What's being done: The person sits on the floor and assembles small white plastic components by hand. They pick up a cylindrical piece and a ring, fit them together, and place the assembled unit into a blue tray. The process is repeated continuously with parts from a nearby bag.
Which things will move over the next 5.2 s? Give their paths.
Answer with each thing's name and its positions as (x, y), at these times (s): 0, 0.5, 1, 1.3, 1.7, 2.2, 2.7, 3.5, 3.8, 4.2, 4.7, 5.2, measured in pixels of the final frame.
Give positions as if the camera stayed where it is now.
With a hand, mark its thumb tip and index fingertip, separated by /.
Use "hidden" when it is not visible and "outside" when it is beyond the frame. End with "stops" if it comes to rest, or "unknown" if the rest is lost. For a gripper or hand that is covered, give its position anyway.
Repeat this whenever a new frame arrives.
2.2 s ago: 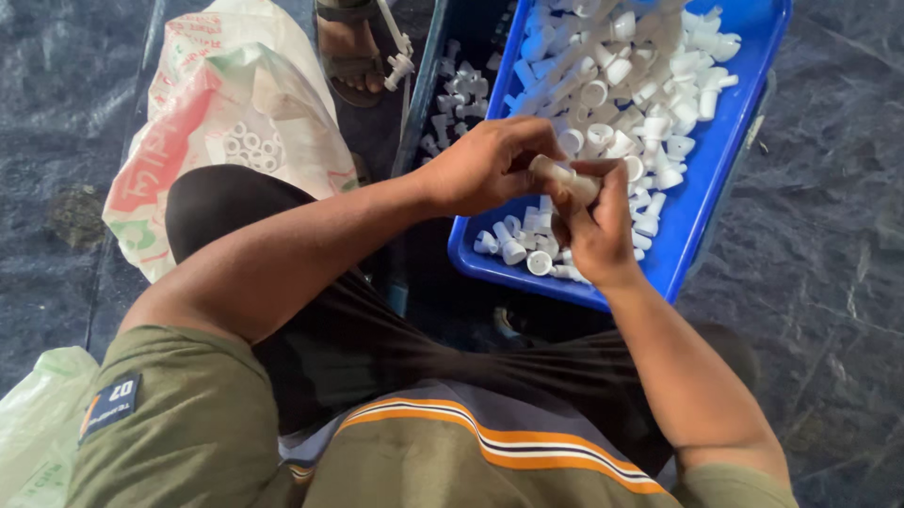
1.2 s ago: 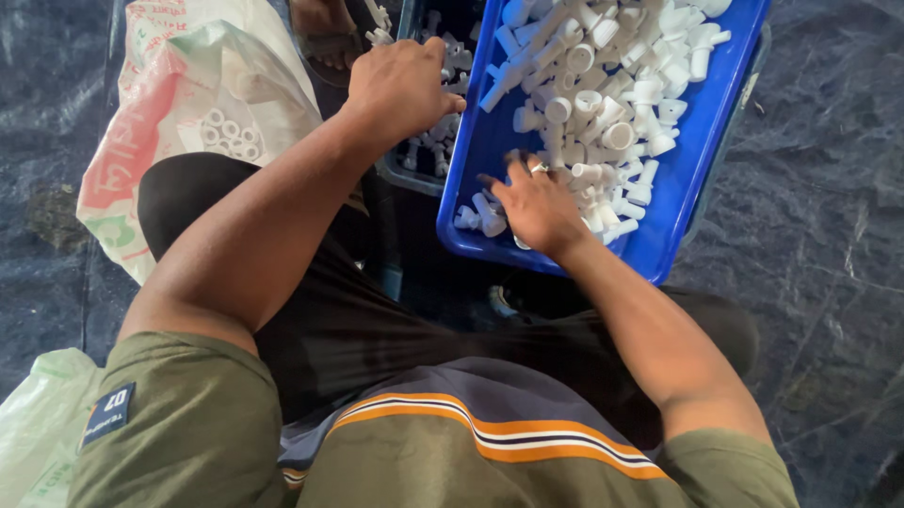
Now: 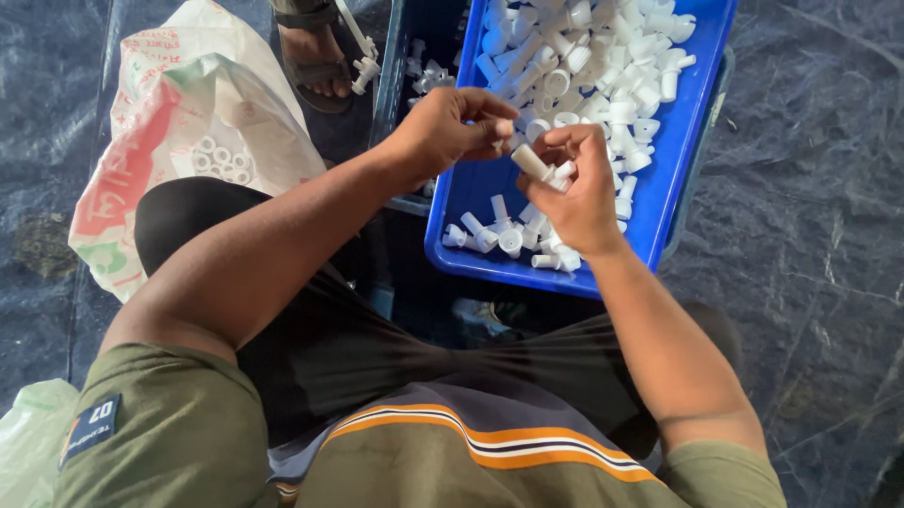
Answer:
white plastic fitting: (540, 167) (525, 166) (544, 166) (541, 176) (541, 167) (555, 164) (571, 169) (565, 174) (570, 174) (554, 169) (576, 149) (585, 163)
left hand: (507, 124)/(514, 120) (514, 132)/(507, 146) (521, 168)/(525, 147) (523, 152)/(522, 147) (523, 174)/(536, 152) (536, 156)/(542, 121) (532, 163)/(534, 154) (537, 157)/(531, 147) (545, 173)/(546, 140) (549, 188)/(559, 145) (549, 142)/(550, 125) (550, 192)/(574, 141)
right hand: (519, 182)/(550, 140) (514, 174)/(526, 154) (529, 175)/(545, 163) (522, 180)/(540, 161) (536, 170)/(549, 158) (539, 175)/(551, 161) (547, 177)/(555, 159) (542, 179)/(557, 166) (553, 179)/(565, 168) (566, 169)/(567, 163) (567, 163)/(581, 128) (597, 155)/(589, 152)

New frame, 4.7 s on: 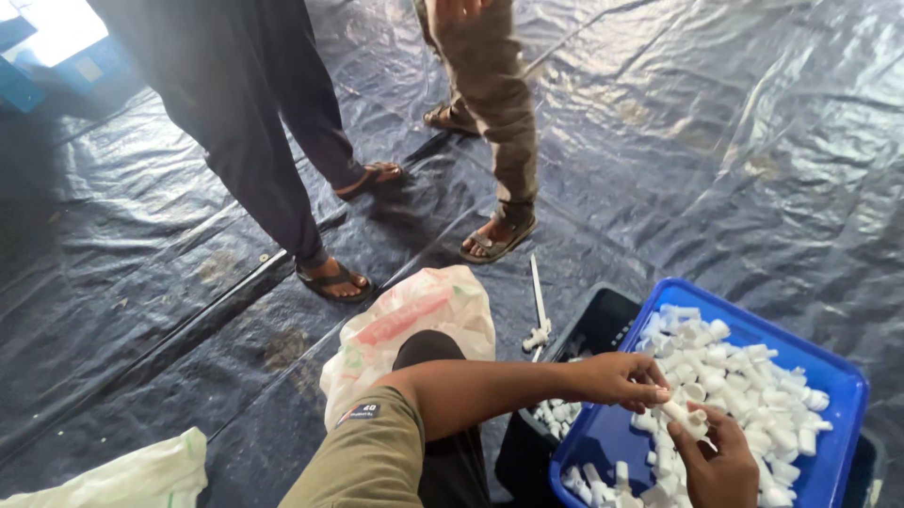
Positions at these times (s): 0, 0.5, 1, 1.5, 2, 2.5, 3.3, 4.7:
white plastic fitting: (684, 416) (689, 430) (683, 443) (683, 430) (689, 445) (680, 440) (671, 413) hidden
left hand: (664, 398)/(664, 391) (658, 432)/(687, 402) (663, 441)/(681, 415) (664, 430)/(683, 395) (669, 441)/(689, 420) (660, 438)/(677, 413) (663, 421)/(665, 392) (588, 348)/(572, 324)
right hand: (673, 422)/(690, 404) (699, 433)/(691, 430) (692, 433)/(678, 433) (697, 435)/(689, 430) (704, 437)/(691, 438) (694, 424)/(687, 430) (676, 423)/(680, 417) (602, 460)/(595, 443)

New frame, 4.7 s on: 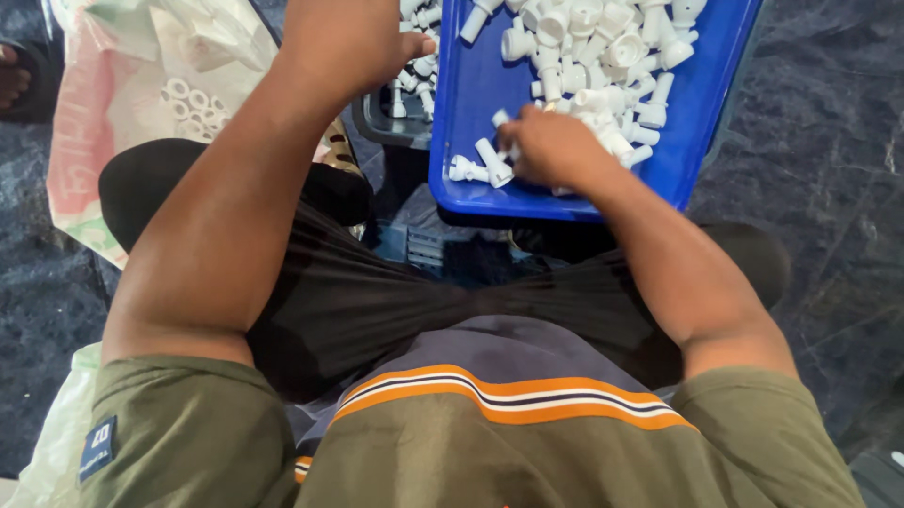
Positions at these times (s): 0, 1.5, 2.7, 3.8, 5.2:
white plastic fitting: hidden hidden (568, 57) (573, 80) (570, 91)
white plastic ring: hidden hidden (523, 46) (548, 58) (541, 76)
left hand: (430, 45)/(388, 18) (491, 50)/(496, 39) (526, 32)/(533, 36) (538, 65)/(526, 86) (544, 98)/(552, 71)
right hand: (520, 168)/(506, 151) (536, 202)/(514, 175) (566, 83)/(591, 62) (582, 86)/(592, 80) (584, 96)/(584, 92)

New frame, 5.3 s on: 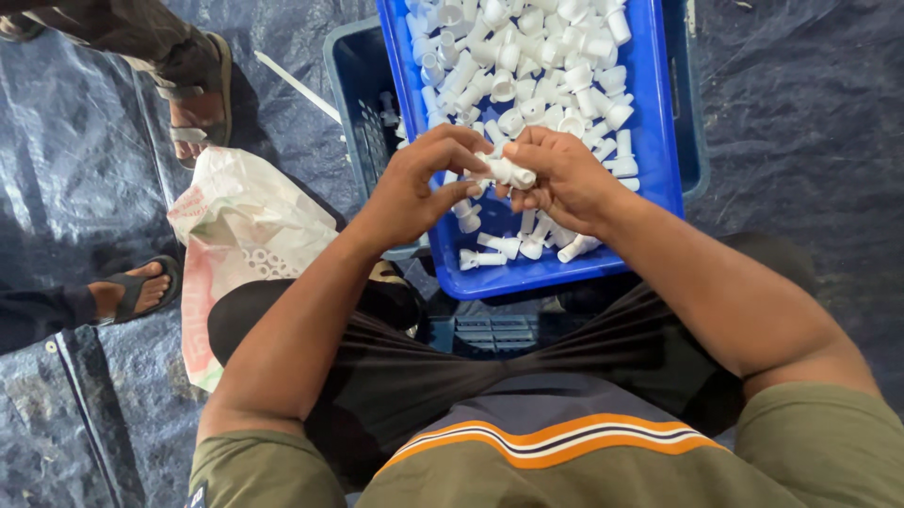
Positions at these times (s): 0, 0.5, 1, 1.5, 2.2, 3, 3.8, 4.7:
white plastic fitting: (506, 171) (507, 177) (495, 180) (486, 175) (493, 180) (470, 158) (374, 158) hidden
left hand: (475, 190)/(478, 161) (491, 202)/(487, 153) (489, 199)/(484, 150) (482, 195)/(470, 158) (478, 202)/(483, 154) (466, 181)/(449, 142) (389, 163)/(366, 144) (406, 140)/(388, 134)
right hand: (509, 142)/(507, 155) (512, 148)/(511, 159) (506, 158)/(509, 162) (507, 160)/(490, 160) (512, 148)/(499, 169) (505, 149)/(485, 142) (490, 175)/(479, 159) (477, 208)/(467, 196)

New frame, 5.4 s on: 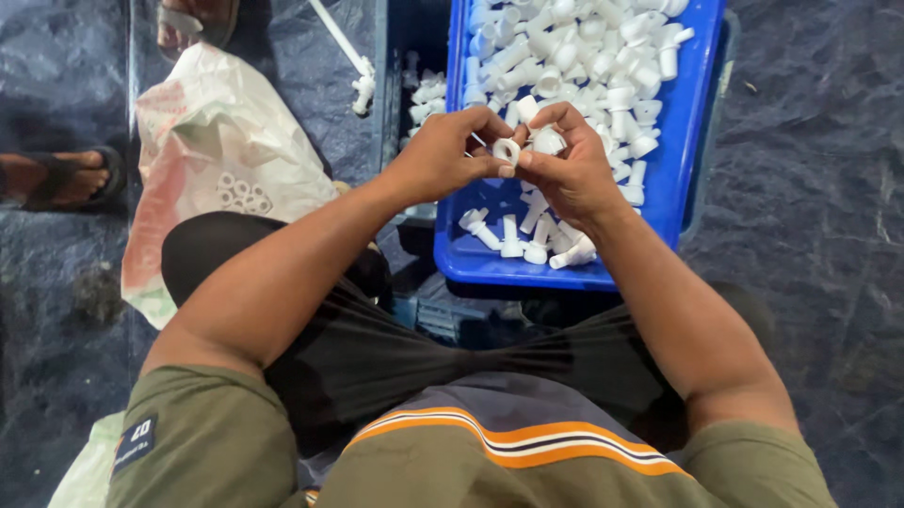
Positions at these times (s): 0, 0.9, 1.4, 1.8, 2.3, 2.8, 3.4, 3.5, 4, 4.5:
white plastic fitting: (545, 143) (531, 156) (535, 169) (555, 154) (551, 156) (551, 160) (549, 161) (553, 163) (547, 168) (534, 159)
white plastic ring: (506, 151) (505, 130) (502, 153) (527, 146) (525, 147) (523, 153) (521, 154) (528, 157) (524, 161) (504, 151)
left hand: (506, 171)/(504, 141) (500, 124)/(495, 123) (503, 138)/(508, 145) (508, 160)/(506, 139) (499, 162)/(514, 160) (514, 167)/(523, 144) (514, 171)/(523, 142) (517, 174)/(524, 144) (521, 176)/(522, 140) (503, 131)/(512, 146)
right hand: (523, 158)/(535, 124) (520, 180)/(532, 140) (526, 176)/(533, 159) (535, 160)/(545, 146) (531, 171)/(544, 153) (529, 171)/(543, 153) (534, 172)/(545, 155) (534, 173)/(547, 156) (534, 169)/(538, 159) (524, 176)/(551, 141)

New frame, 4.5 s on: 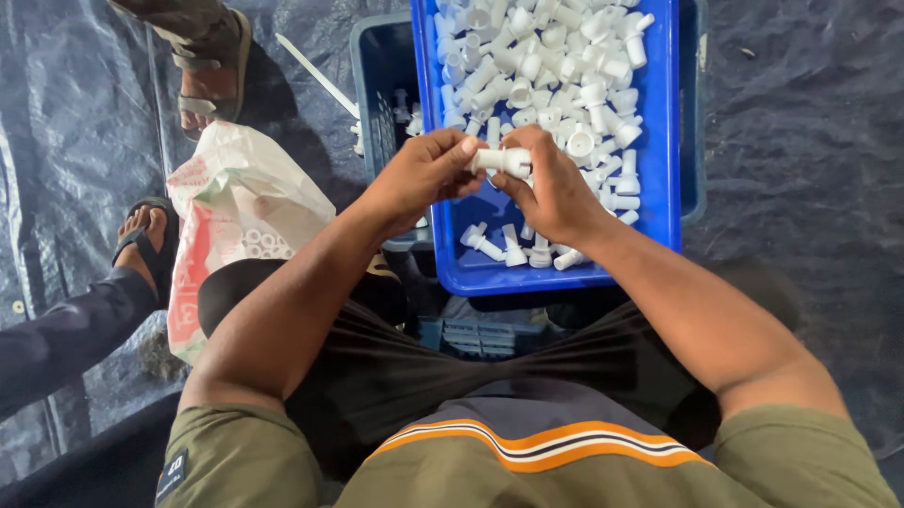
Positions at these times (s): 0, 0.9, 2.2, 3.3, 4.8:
left hand: (468, 141)/(483, 153) (475, 170)/(468, 156) (478, 161)/(481, 168) (480, 189)/(480, 152) (402, 159)/(366, 128)
right hand: (496, 179)/(511, 141) (495, 188)/(516, 161) (491, 194)/(519, 160) (505, 173)/(504, 175) (546, 186)/(549, 181)

